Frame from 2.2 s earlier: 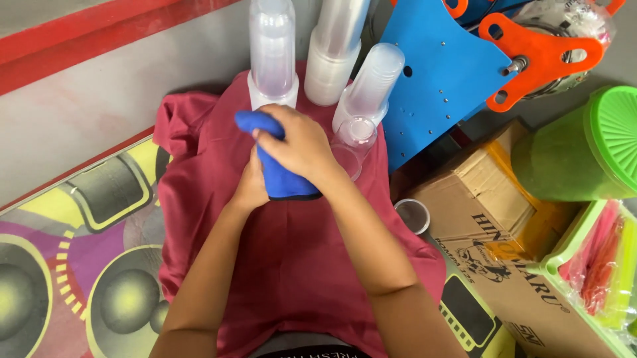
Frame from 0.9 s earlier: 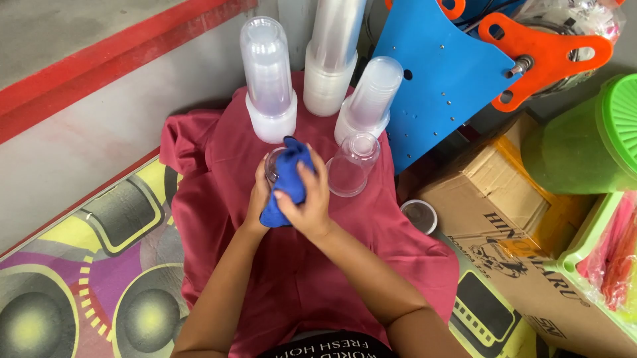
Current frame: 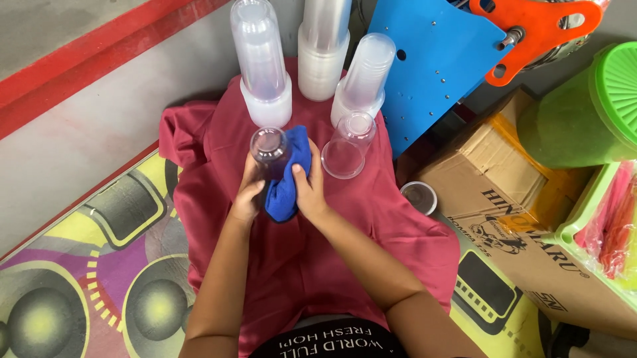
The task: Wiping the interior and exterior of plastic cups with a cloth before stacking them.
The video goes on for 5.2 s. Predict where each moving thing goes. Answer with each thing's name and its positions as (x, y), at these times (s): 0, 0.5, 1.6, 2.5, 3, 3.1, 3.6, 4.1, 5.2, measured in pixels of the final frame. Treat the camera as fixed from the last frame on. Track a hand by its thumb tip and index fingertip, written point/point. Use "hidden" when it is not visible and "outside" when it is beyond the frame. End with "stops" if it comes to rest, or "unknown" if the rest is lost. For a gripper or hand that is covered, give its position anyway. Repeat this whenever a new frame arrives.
blue cloth with black trim: (287, 177) (294, 176) (327, 187) (332, 211) (277, 195) (275, 173) (301, 199) (392, 187) (456, 181)
clear plastic cup: (269, 159) (276, 138) (310, 138) (318, 153) (378, 83) (387, 84) (380, 104) (372, 129) (498, 130)
left hand: (271, 179)/(261, 133) (274, 162)/(252, 128) (286, 163)/(285, 120) (292, 217)/(298, 129) (365, 138)/(327, 61) (374, 135)/(340, 69) (368, 146)/(347, 93) (364, 157)/(345, 115) (377, 119)/(346, 75)
right hand: (296, 162)/(306, 136) (288, 185)/(302, 149) (325, 179)/(339, 144) (336, 185)/(345, 159) (270, 191)/(272, 164) (268, 183)/(271, 160) (305, 202)/(291, 183) (396, 182)/(388, 142) (460, 149)/(493, 123)

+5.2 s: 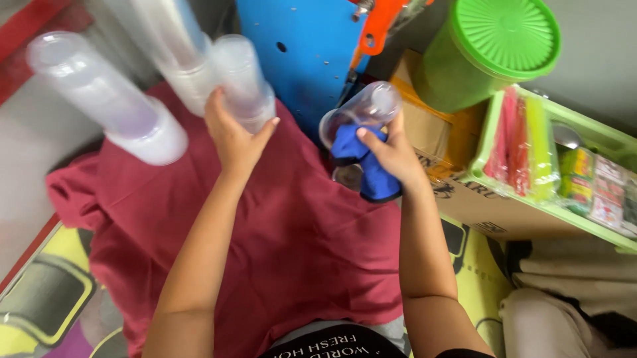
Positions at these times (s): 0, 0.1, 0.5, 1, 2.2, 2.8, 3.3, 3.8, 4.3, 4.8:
blue cloth with black trim: (365, 161) (392, 150) (424, 140) (433, 142) (374, 212) (406, 210) (483, 141) (470, 143) (463, 143) (440, 165)
clear plastic cup: (362, 112) (402, 104) (448, 93) (454, 93) (465, 92) (465, 92) (465, 92) hidden hidden hidden
medium stack of small plastic cups: (242, 84) (244, 81) (269, 80) (407, 69) (467, 41) stops
short stack of tall clear cups: (347, 177) (347, 177) (347, 177) (347, 177) (371, 169) (392, 156) (529, 59) (504, 73) (489, 75) (480, 86)
short stack of small plastic cups: hidden hidden hidden (325, 138) (332, 168) (335, 163) (389, 123) (449, 0) (429, 45) hidden
left hand: (274, 122)/(220, 89) (274, 119)/(217, 89) (282, 120)/(234, 92) (387, 119)/(361, 80) (325, 177)/(333, 159) (332, 176)/(339, 150) (374, 147)/(393, 96) (436, 48)/(478, 13) (404, 89)/(447, 82) (457, 101)/(466, 54)
right hand: (358, 129)/(379, 95) (389, 121)/(411, 94) (424, 112)/(452, 90) (429, 114)/(456, 94) (359, 196)/(355, 186) (397, 187)/(387, 174) (493, 146)/(472, 127) (514, 127)/(477, 113) (467, 132)/(467, 131) (462, 141)/(457, 135)

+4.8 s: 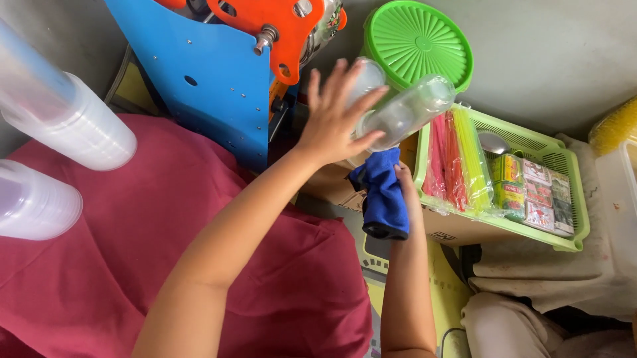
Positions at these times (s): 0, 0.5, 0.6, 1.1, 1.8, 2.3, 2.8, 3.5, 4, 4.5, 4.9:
blue cloth with black trim: (382, 194) (375, 195) (375, 192) (368, 183) (344, 209) (159, 219) (121, 214) outside (33, 220) outside (132, 243)
medium stack of small plastic cups: (350, 94) (350, 94) (350, 94) (342, 103) (326, 125) stops
short stack of tall clear cups: (408, 111) (405, 120) (403, 118) (384, 127) (379, 143) stops
tall stack of clear plastic cups: (38, 201) (38, 201) (38, 201) (38, 201) (38, 201) (38, 201) outside outside outside outside outside
clear plastic cup: hidden hidden hidden hidden hidden hidden hidden outside outside outside (49, 240)
left hand: (386, 133)/(385, 86) (403, 130)/(416, 108) (398, 127)/(413, 108) (344, 137)/(314, 93) (299, 190)/(285, 146) (47, 208)/outside (79, 221)/outside (61, 234)/outside (69, 237)/outside (48, 224)/outside (47, 264)/outside
right hand: (400, 168)/(395, 160) (374, 166)/(422, 133) (373, 162)/(422, 126) (367, 160)/(410, 131) (346, 182)/(370, 154) (121, 232)/(110, 199) (114, 190)/(56, 181) outside outside outside (63, 233)/(52, 178)

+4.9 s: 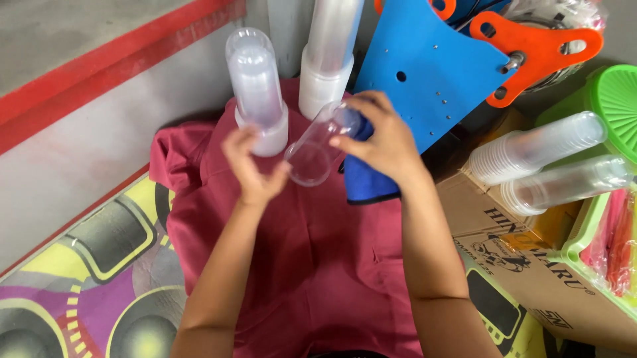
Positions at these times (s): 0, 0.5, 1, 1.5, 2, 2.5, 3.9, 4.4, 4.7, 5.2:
blue cloth with black trim: (366, 169) (333, 156) (317, 164) (329, 160) (339, 157) (328, 167) (318, 179) (313, 170) (323, 175) (328, 193)
clear plastic cup: (320, 144) (311, 161) (305, 169) (313, 159) (319, 157) (309, 157) (299, 156) (299, 155) (303, 162) (277, 169)
left hand: (292, 161)/(257, 128) (329, 185)/(300, 138) (330, 185)/(303, 140) (330, 190)/(299, 140) (314, 197)/(303, 137) (313, 173)/(295, 136) (293, 164)/(287, 133) (302, 173)/(293, 139) (302, 176)/(288, 140) (258, 187)/(258, 142)
right hand: (332, 143)/(345, 104) (321, 164)/(323, 126) (294, 149)/(298, 122) (328, 142)/(337, 120) (344, 126)/(354, 107) (341, 136)/(339, 123) (321, 167)/(337, 143) (309, 164)/(319, 138) (332, 155)/(340, 138) (341, 185)/(355, 174)

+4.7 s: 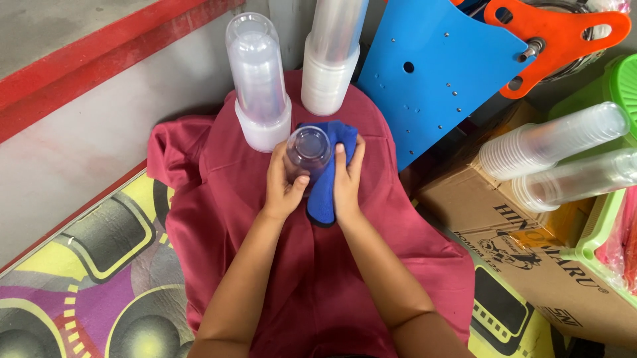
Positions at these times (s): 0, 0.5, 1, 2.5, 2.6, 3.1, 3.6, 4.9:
blue cloth with black trim: (328, 171) (333, 190) (321, 198) (304, 159) (316, 165) (304, 169) (307, 182) (311, 191)
clear plastic cup: (308, 157) (281, 165) (283, 161) (321, 161) (326, 163) (322, 176) (316, 180) (312, 175)
left hand: (307, 172)/(291, 134) (260, 184)/(260, 137) (305, 191)/(266, 137) (324, 195)/(298, 144) (313, 193)/(300, 143) (328, 193)/(308, 147) (313, 191)/(305, 147) (305, 193)/(308, 149)
right hand: (338, 150)/(347, 132) (347, 182)/(363, 170) (317, 180)/(325, 172) (314, 191)/(316, 155) (316, 188)/(323, 148) (305, 196)/(314, 159) (295, 187)/(289, 164) (358, 201)/(357, 184)

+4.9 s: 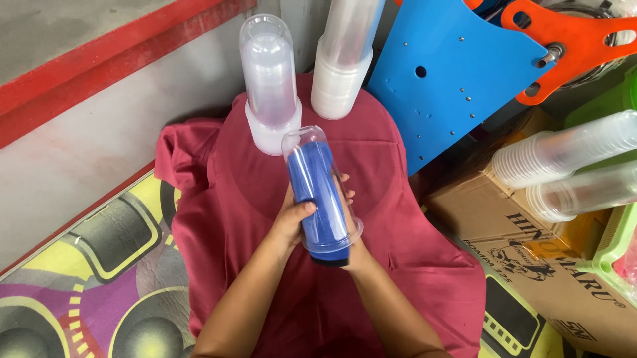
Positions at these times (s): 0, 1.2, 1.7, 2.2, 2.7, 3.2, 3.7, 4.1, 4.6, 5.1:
blue cloth with black trim: (318, 202) (329, 191) (322, 207) (332, 219) (320, 213) (330, 211) (332, 211) (332, 199) (332, 209) (326, 209)
clear plastic cup: (320, 189) (334, 189) (315, 184) (314, 209) (294, 197) (302, 192) (303, 191) (316, 169) (323, 175) (315, 187)
left hand: (314, 208)/(317, 161) (338, 207)/(306, 155) (326, 210)/(272, 151) (333, 225)/(311, 182) (331, 233)/(269, 187) (341, 223)/(319, 194) (316, 223)/(295, 158) (342, 221)/(319, 176) (334, 232)/(318, 172) (325, 242)/(300, 161)
right hand: (367, 213)/(366, 195) (358, 223)/(353, 210) (333, 225)/(327, 211) (348, 206)/(342, 208) (340, 209)/(330, 206) (342, 179)/(331, 187) (342, 178)/(332, 181) (356, 184)/(342, 183) (347, 180)/(329, 182) (343, 179)/(327, 185)

